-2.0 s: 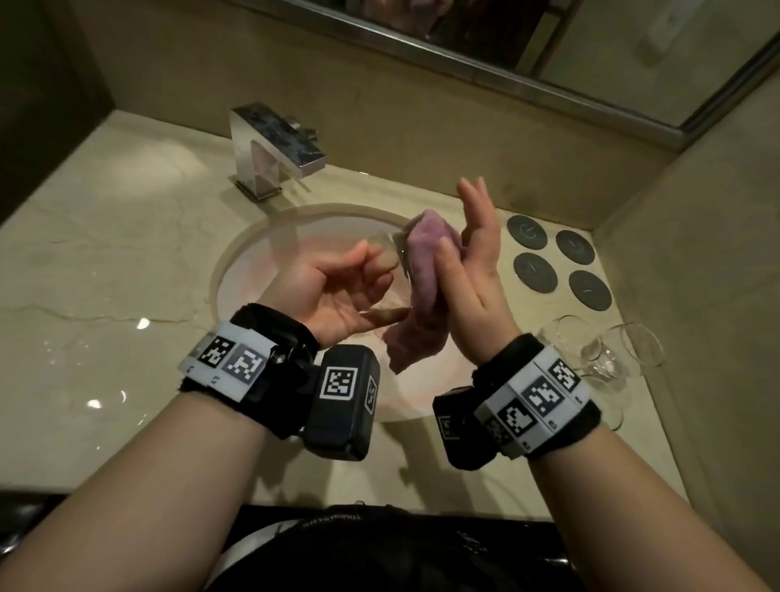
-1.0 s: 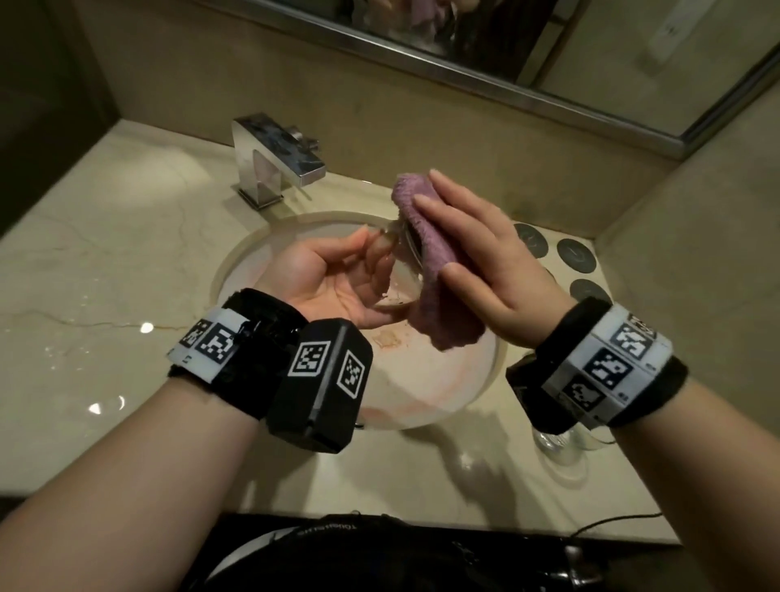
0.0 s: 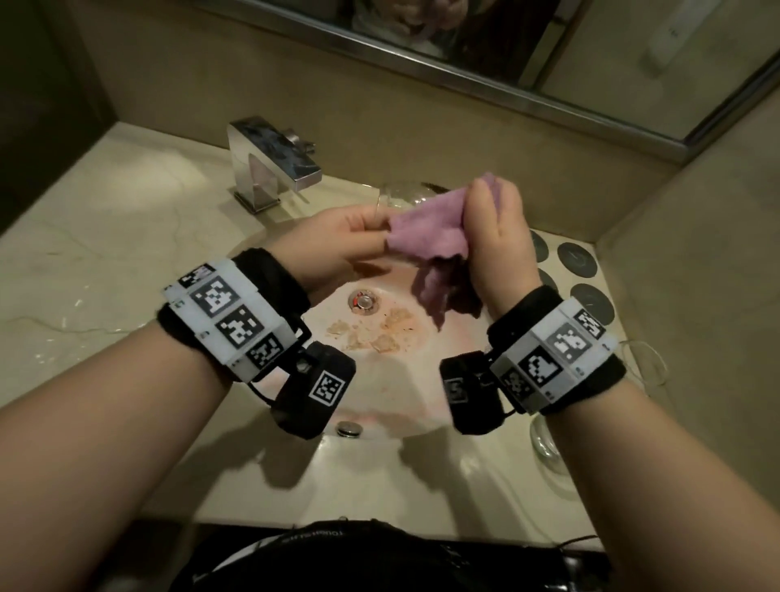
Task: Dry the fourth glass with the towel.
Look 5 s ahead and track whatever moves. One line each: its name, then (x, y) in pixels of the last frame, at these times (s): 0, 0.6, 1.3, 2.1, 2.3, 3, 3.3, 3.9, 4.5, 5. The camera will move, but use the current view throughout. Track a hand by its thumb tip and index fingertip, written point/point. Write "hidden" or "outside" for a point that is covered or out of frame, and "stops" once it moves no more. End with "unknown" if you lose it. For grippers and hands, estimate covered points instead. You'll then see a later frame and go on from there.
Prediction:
purple towel: (439, 242) (428, 247) (425, 251) (408, 252) (402, 233) (387, 170) (359, 223) (351, 220) (369, 195) (389, 205)
clear drinking glass: (408, 210) (395, 228) (402, 222) (379, 208) (357, 183) (341, 210) (356, 231) (351, 220) (370, 188) (382, 191)
left hand: (418, 248)/(417, 235) (403, 210)/(406, 230) (412, 189)/(415, 221) (409, 189)/(342, 155) (394, 216)/(361, 177) (311, 178)/(351, 203) (330, 173)/(369, 216) (341, 162)/(373, 199) (351, 99)/(364, 165) (366, 101)/(351, 138)
right hand: (469, 176)/(455, 184) (455, 179)/(433, 208) (456, 189)/(411, 211) (404, 182)/(383, 202) (415, 180)/(368, 205) (370, 204)/(377, 153) (351, 266)/(331, 255) (345, 289)/(327, 227) (318, 235)/(312, 189) (333, 248)/(347, 199)

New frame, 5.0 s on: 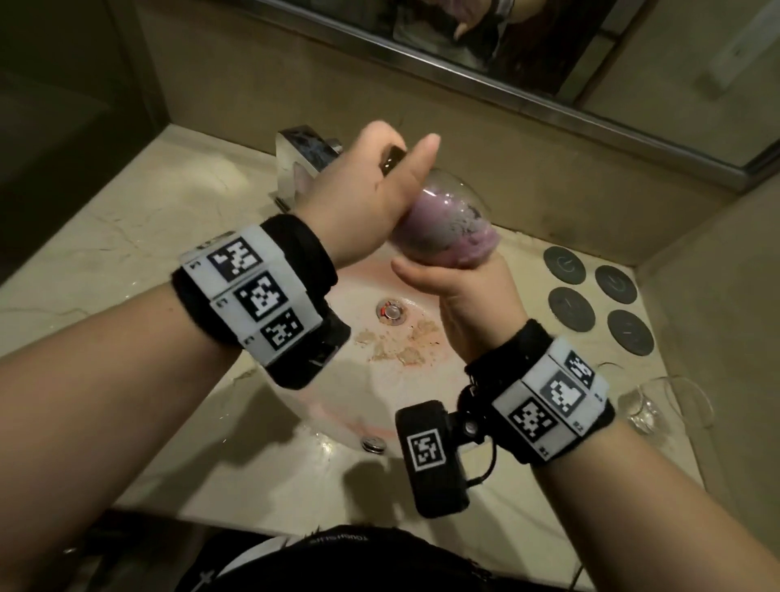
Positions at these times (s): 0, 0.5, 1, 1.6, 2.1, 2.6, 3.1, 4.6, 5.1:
purple towel: (444, 229) (426, 243) (447, 243) (441, 269) (442, 265) (445, 261) (426, 278) (405, 284) (441, 276)
clear drinking glass: (436, 215) (421, 240) (436, 239) (427, 266) (429, 259) (433, 258) (415, 273) (404, 282) (430, 269)
left hand: (430, 125)/(408, 159) (411, 161)/(405, 207) (389, 175)/(424, 235) (387, 210)/(410, 246) (391, 205)/(405, 255) (411, 231)/(407, 226) (386, 249)/(384, 235) (380, 217)/(393, 255) (422, 209)/(417, 219)
right hand: (383, 269)/(401, 221) (379, 250)/(381, 242) (410, 259)/(415, 226) (410, 284)/(422, 262) (410, 282)/(419, 254) (423, 273)/(424, 249) (411, 279)/(403, 259) (378, 337)/(367, 295) (408, 299)/(401, 264)

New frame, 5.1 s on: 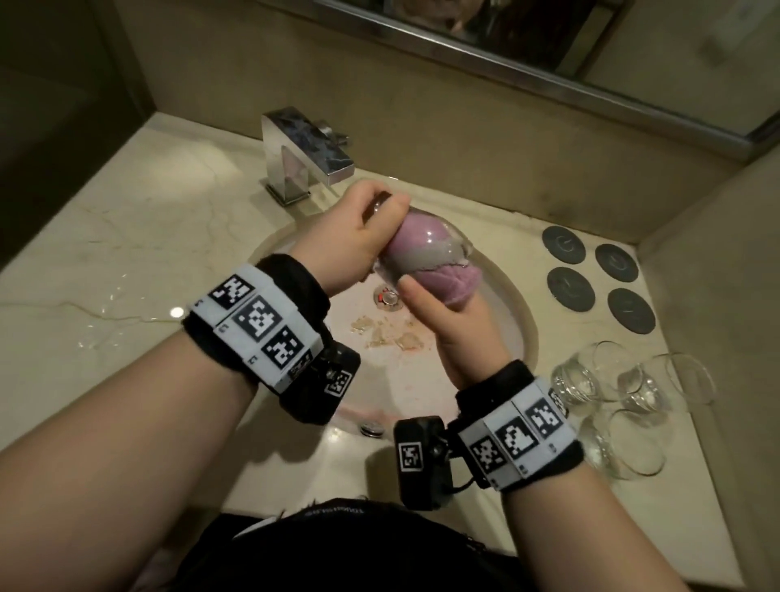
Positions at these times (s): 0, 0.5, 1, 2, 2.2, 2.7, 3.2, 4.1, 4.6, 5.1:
purple towel: (428, 254) (429, 238) (437, 217) (456, 207) (465, 207) (474, 195) (478, 191) (461, 178) (458, 182) (455, 201)
clear drinking glass: (418, 248) (419, 233) (423, 218) (445, 207) (453, 207) (457, 195) (454, 187) (447, 183) (432, 181) (440, 195)
left hand: (409, 186)/(404, 198) (394, 173)/(415, 241) (381, 141)/(408, 209) (436, 165)/(414, 149) (446, 175)/(425, 147) (444, 140)/(418, 151) (413, 129)/(440, 192) (408, 118)/(403, 139) (401, 113)/(413, 186) (412, 115)/(402, 174)
right hand: (394, 279)/(387, 243) (389, 257)/(392, 217) (408, 242)/(411, 216) (444, 192)/(433, 189) (458, 178)/(447, 179) (444, 221)/(444, 180) (434, 218)/(447, 192) (440, 180)/(425, 157) (431, 219)/(427, 171) (415, 239)/(399, 203)

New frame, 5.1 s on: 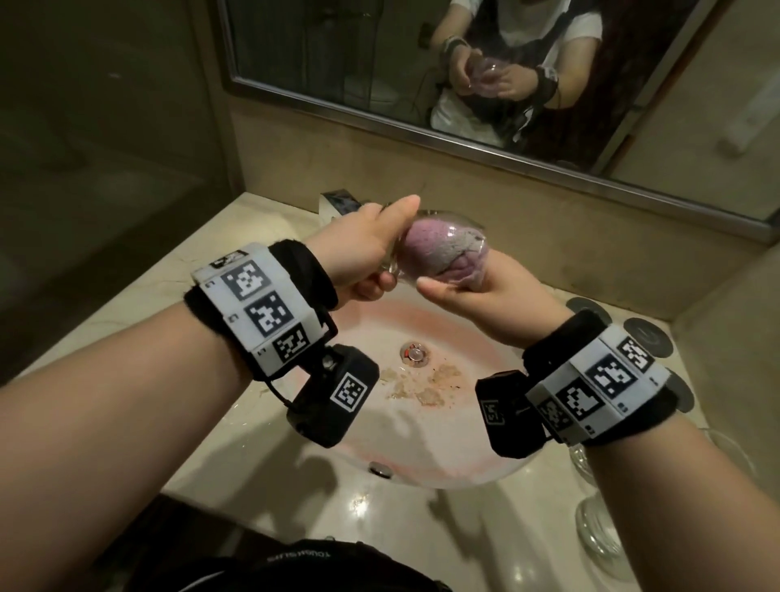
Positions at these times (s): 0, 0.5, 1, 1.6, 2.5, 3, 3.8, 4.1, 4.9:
purple towel: (441, 250) (547, 210) (444, 251) (414, 264) (404, 243) (415, 224) (434, 220) (519, 202) (383, 231)
clear drinking glass: (435, 248) (411, 218) (404, 225) (415, 251) (395, 235) (406, 222) (425, 216) (408, 216) (394, 235)
left hand: (415, 192)/(412, 235) (366, 180)/(404, 224) (386, 207)/(412, 246) (386, 213)/(402, 261) (378, 195)/(374, 198) (379, 171)/(396, 229) (389, 160)/(400, 193) (371, 160)/(380, 184) (388, 207)/(400, 226)
right hand: (408, 277)/(400, 251) (608, 169)/(538, 152) (454, 204)/(444, 204) (417, 291)/(399, 283) (401, 234)/(389, 232) (394, 240)/(399, 233) (429, 222)/(424, 239) (537, 161)/(509, 184) (373, 225)/(386, 196)

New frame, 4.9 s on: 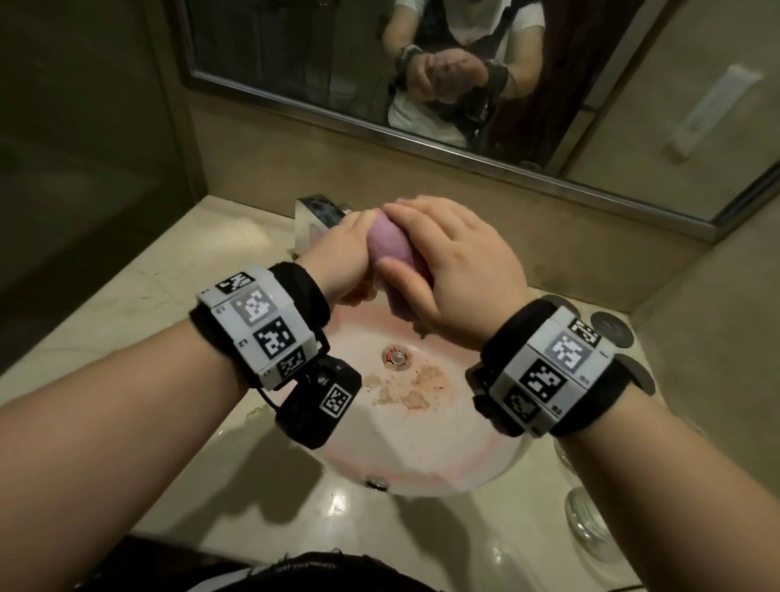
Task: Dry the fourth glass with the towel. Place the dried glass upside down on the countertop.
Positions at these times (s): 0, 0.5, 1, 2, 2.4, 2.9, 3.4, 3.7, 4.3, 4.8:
purple towel: (394, 254) (466, 250) (453, 217) (471, 284) (469, 300) (473, 454) (503, 509) (507, 522) stops
clear drinking glass: (392, 250) (434, 229) (420, 226) (424, 261) (441, 253) (482, 336) (601, 443) (727, 496) (744, 532) (712, 531)
left hand: (383, 220)/(394, 239) (395, 167)/(406, 208) (448, 220)/(406, 195) (451, 260)/(432, 228) (478, 269)/(445, 212) (514, 361)/(485, 293) (646, 488)/(596, 379) (774, 533)/(708, 415) (692, 438)/(681, 428) (607, 424)/(615, 419)
right hand: (380, 246)/(385, 212) (473, 213)/(430, 225) (474, 198)/(441, 190) (472, 260)/(429, 255) (468, 270)/(431, 272) (487, 451)/(478, 431) (545, 518)/(541, 498) (668, 539)/(741, 433) (683, 535)/(745, 491) (664, 539)/(713, 499)

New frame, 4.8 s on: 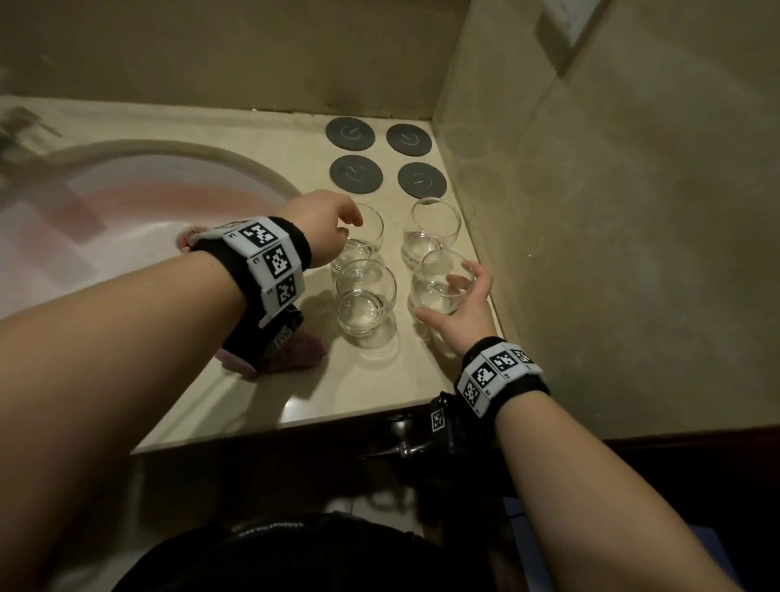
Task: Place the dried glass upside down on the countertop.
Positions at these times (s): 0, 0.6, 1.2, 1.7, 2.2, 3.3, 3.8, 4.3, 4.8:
clear drinking glass: (440, 287) (429, 273) stops
clear drinking glass: (357, 240) (351, 234) (283, 121) (262, 54) (351, 99) stops
clear drinking glass: (364, 298) (364, 298) (364, 298) (364, 298) (364, 298) (364, 298) (364, 298) (362, 260) (350, 85)
left hand: (341, 222)/(358, 217) (349, 246)/(345, 243) (211, 92)/(209, 93) (206, 51)/(216, 64) (273, 119)/(279, 125) (315, 151)/(317, 159) (380, 256)/(364, 259) (348, 222)/(362, 228) (328, 91)/(339, 81)
right hand: (418, 311)/(463, 263) (476, 289)/(508, 226) (250, 167)/(287, 77) (245, 72)/outside (347, 100)/(348, 63) (353, 110)/(358, 68) (373, 151)/(377, 115) (377, 141)/(382, 134) (371, 52)/(356, 90)

